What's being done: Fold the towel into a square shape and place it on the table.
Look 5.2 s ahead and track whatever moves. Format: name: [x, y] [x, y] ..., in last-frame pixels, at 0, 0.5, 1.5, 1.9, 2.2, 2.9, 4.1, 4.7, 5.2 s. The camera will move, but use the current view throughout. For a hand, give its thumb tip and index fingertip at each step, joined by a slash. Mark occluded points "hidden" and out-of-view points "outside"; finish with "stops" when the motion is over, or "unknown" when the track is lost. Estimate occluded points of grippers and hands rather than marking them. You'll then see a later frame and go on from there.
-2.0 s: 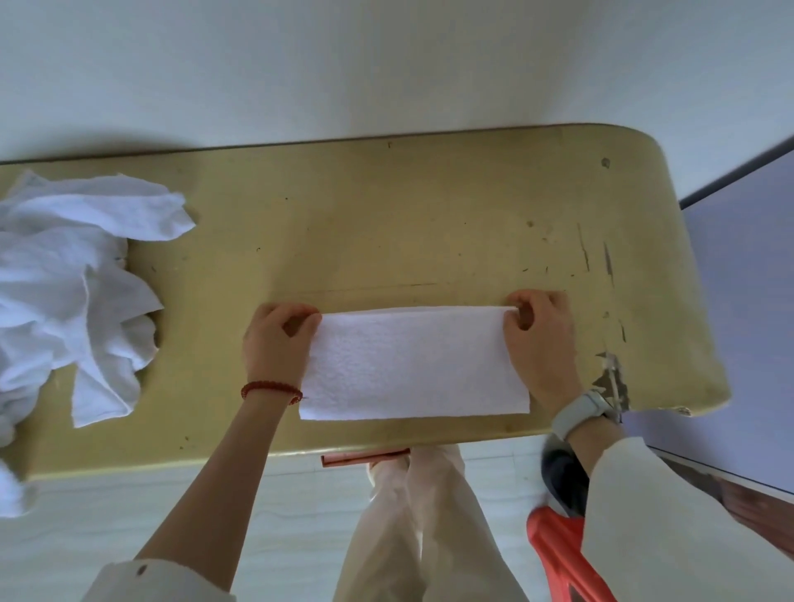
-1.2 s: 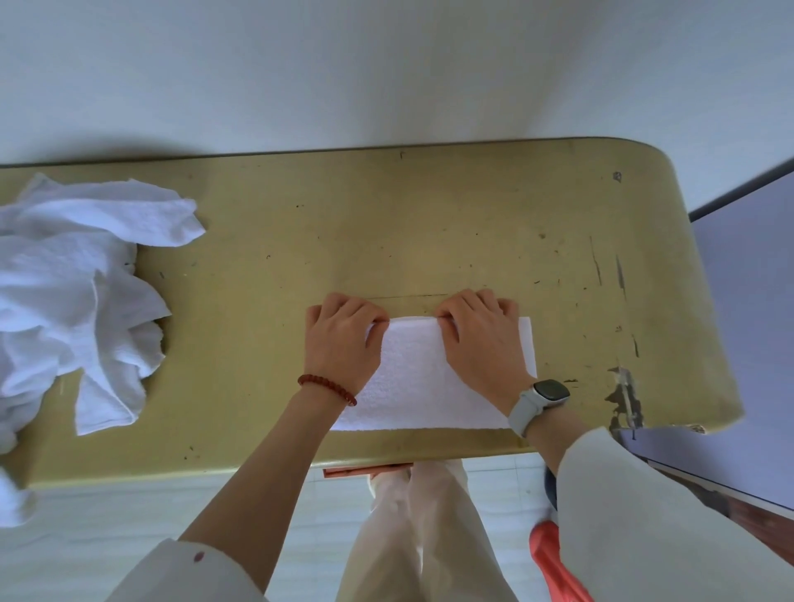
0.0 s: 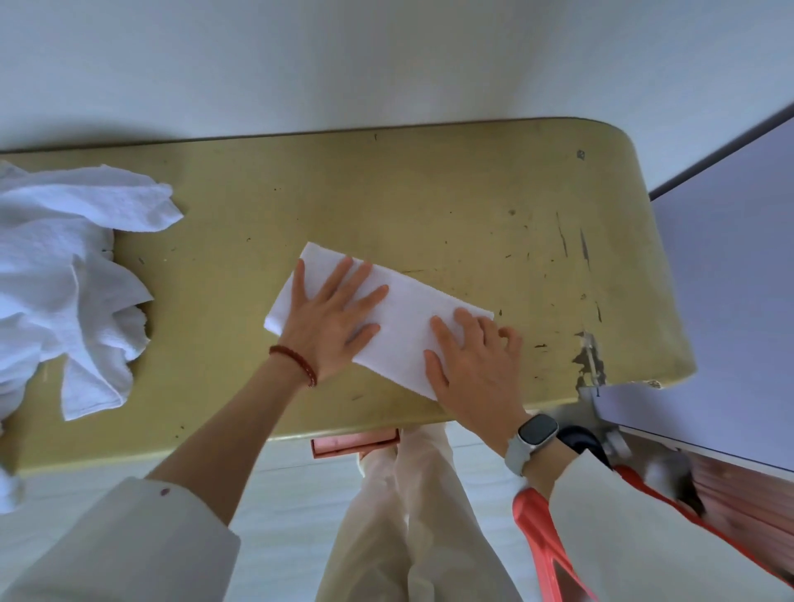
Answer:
small white towel: [382, 323] [361, 337] [362, 337] [360, 337] [360, 334] [343, 272] [362, 306] stops
left hand: [370, 319]/[378, 288] [331, 324]/[316, 298] [330, 322]/[317, 292] [330, 323]/[316, 294] [293, 283]/[286, 261] [284, 189]/[275, 191] [325, 357]/[334, 357] [297, 270]/[292, 259] [290, 278]/[291, 254]
right hand: [434, 348]/[443, 322] [377, 261]/[370, 248] [353, 240]/[359, 249] [341, 231]/[344, 230] [335, 226]/[332, 222] [356, 175]/[348, 174] [419, 336]/[408, 332] [355, 324]/[344, 289] [352, 325]/[342, 290]

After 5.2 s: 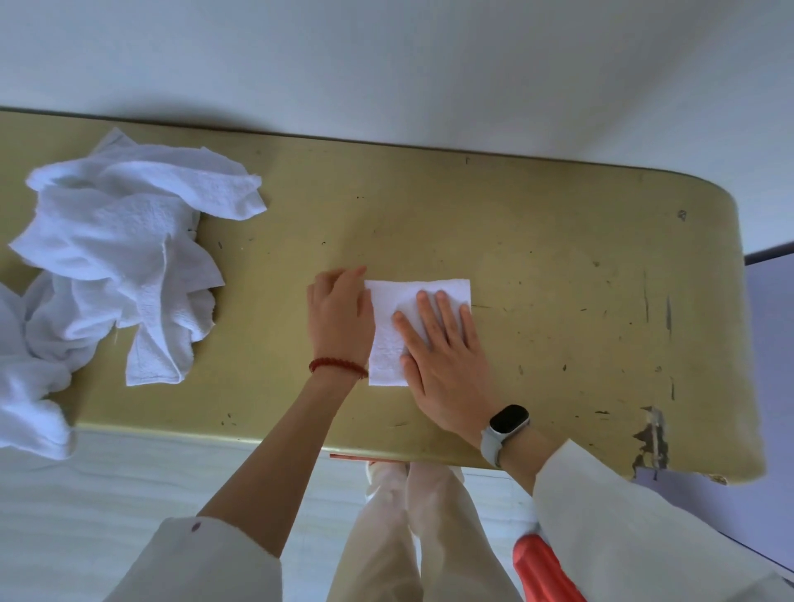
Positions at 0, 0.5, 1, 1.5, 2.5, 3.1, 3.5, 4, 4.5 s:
small white towel: [418, 331] [415, 330] [402, 323] [391, 326] [394, 329] [360, 319] [262, 412] outside hidden
left hand: [358, 290]/[363, 267] [393, 330]/[372, 296] [377, 291]/[383, 262] [379, 356]/[377, 336] [371, 358]/[367, 339] [337, 349]/[317, 308] [198, 435]/[199, 444] outside unknown
right hand: [409, 350]/[405, 311] [421, 328]/[425, 291] [429, 388]/[418, 383] [425, 276]/[418, 274] [395, 295]/[410, 299] [364, 296]/[355, 295] [287, 371]/[276, 389] outside unknown

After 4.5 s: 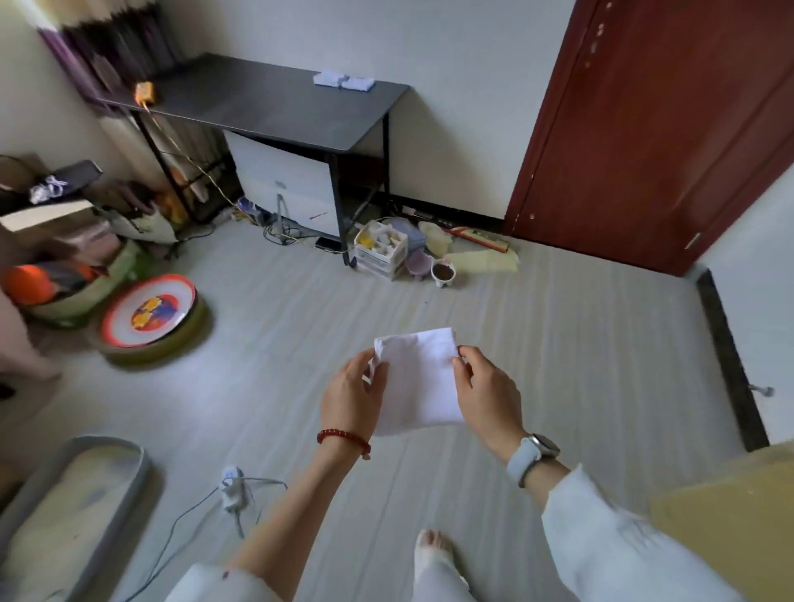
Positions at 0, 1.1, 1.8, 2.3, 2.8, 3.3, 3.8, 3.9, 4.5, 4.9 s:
small white towel: [417, 380] [239, 101] [320, 69] [351, 73] [355, 85] [354, 84] [354, 84] [354, 84] hidden hidden
left hand: [379, 361]/[379, 354] [219, 89]/[223, 91] [308, 55]/[311, 60] [341, 60]/[343, 67] [346, 72]/[346, 75] [321, 77]/[324, 78] [344, 76]/[352, 79] [356, 86]/[364, 89] [408, 211]/[421, 219] [630, 340]/[652, 355]
right hand: [461, 354]/[459, 351] [253, 90]/[253, 94] [332, 61]/[333, 66] [363, 67]/[365, 71] [368, 79]/[373, 80] [342, 78]/[346, 77] [347, 94]/[353, 97] [352, 106]/[358, 107] [362, 246]/[376, 251] [575, 406]/[594, 415]

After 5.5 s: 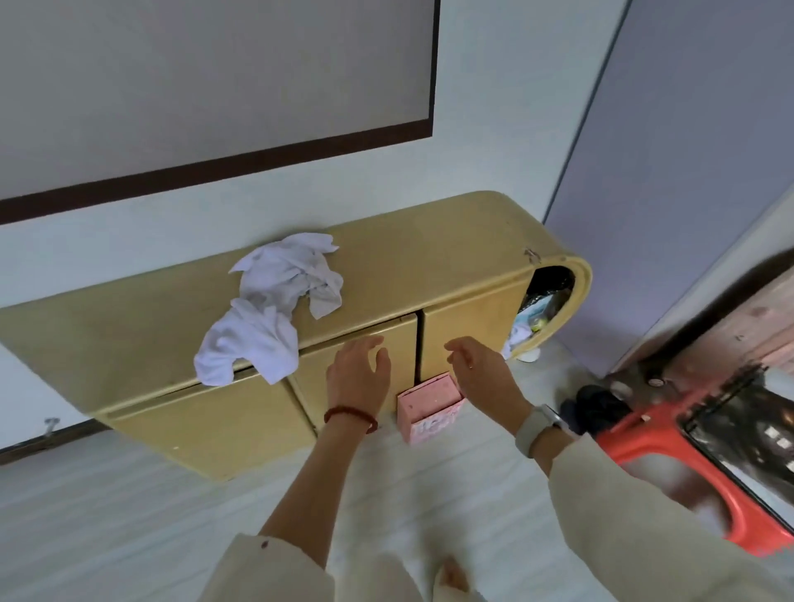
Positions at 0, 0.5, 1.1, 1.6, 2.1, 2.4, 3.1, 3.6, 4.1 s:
small white towel: [320, 285] [320, 285] [329, 230] [428, 196] [464, 144] [475, 207] [482, 246] [474, 251] [475, 252]
left hand: [379, 352]/[380, 340] [345, 295]/[330, 298] [340, 216]/[345, 221] [425, 168]/[422, 171] [425, 141]/[425, 144] [445, 222]/[448, 222] [444, 240]/[445, 244] [428, 238]/[429, 243] [428, 239]/[423, 241]
right hand: [458, 352]/[446, 346] [403, 272]/[395, 274] [364, 228]/[349, 218] [446, 165]/[444, 172] [505, 116]/[499, 121] [523, 207]/[518, 207] [514, 222]/[508, 225] [507, 225]/[502, 227] [507, 228]/[503, 229]

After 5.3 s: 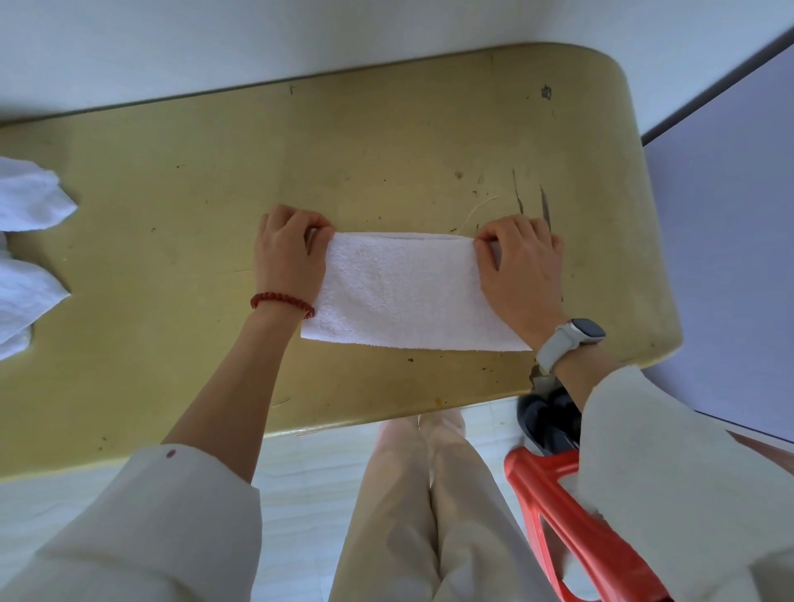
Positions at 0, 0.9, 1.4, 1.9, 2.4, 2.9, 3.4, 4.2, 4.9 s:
small white towel: [416, 290] [419, 290] [420, 286] [423, 286] [399, 280] [322, 286] [340, 288] [322, 280] [331, 236]
left hand: [318, 226]/[324, 229] [375, 233]/[380, 240] [378, 213]/[384, 216] [401, 262]/[400, 234] [380, 272]/[360, 220] [241, 256]/[227, 216] [236, 252]/[207, 219] [242, 219]/[238, 192] [270, 168]/[268, 126]
right hand: [487, 237]/[484, 241] [453, 230]/[448, 236] [449, 225]/[448, 232] [468, 255]/[462, 230] [439, 284]/[451, 253] [384, 317]/[389, 306] [291, 171]/[290, 172] [286, 153]/[268, 160] [315, 111]/[297, 125]

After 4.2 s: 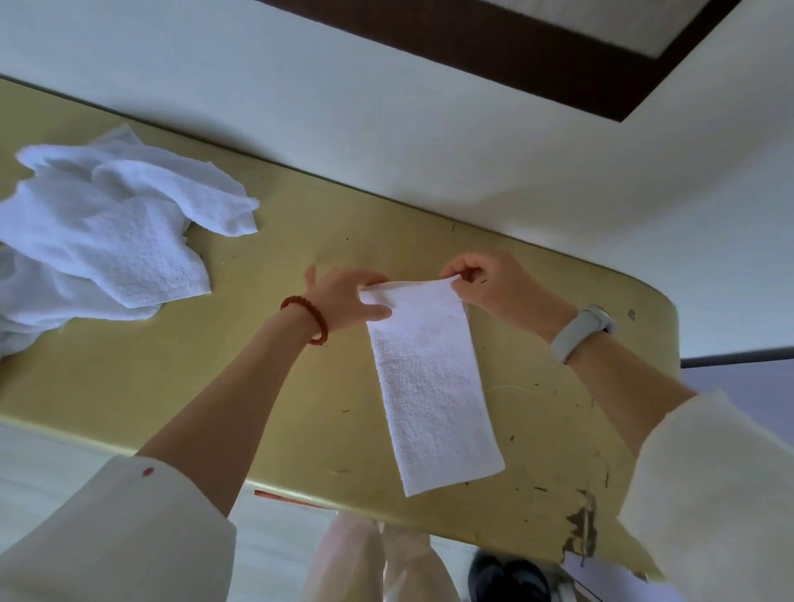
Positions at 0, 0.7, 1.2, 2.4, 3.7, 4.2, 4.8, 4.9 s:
small white towel: [431, 382] [464, 356] [471, 365] [457, 381] [468, 384] [475, 391] [476, 391] [488, 401]
left hand: [390, 306]/[390, 282] [442, 287]/[453, 259] [434, 294]/[433, 297] [417, 423]/[412, 429] [436, 434]/[423, 436] [437, 415]/[433, 394] [436, 390]/[440, 379] [425, 364]/[434, 368]
right hand: [457, 282]/[440, 279] [504, 273]/[486, 275] [531, 315]/[519, 307] [507, 432]/[498, 427] [517, 385]/[489, 356] [513, 415]/[505, 435] [495, 393]/[513, 403] [489, 391]/[511, 398]

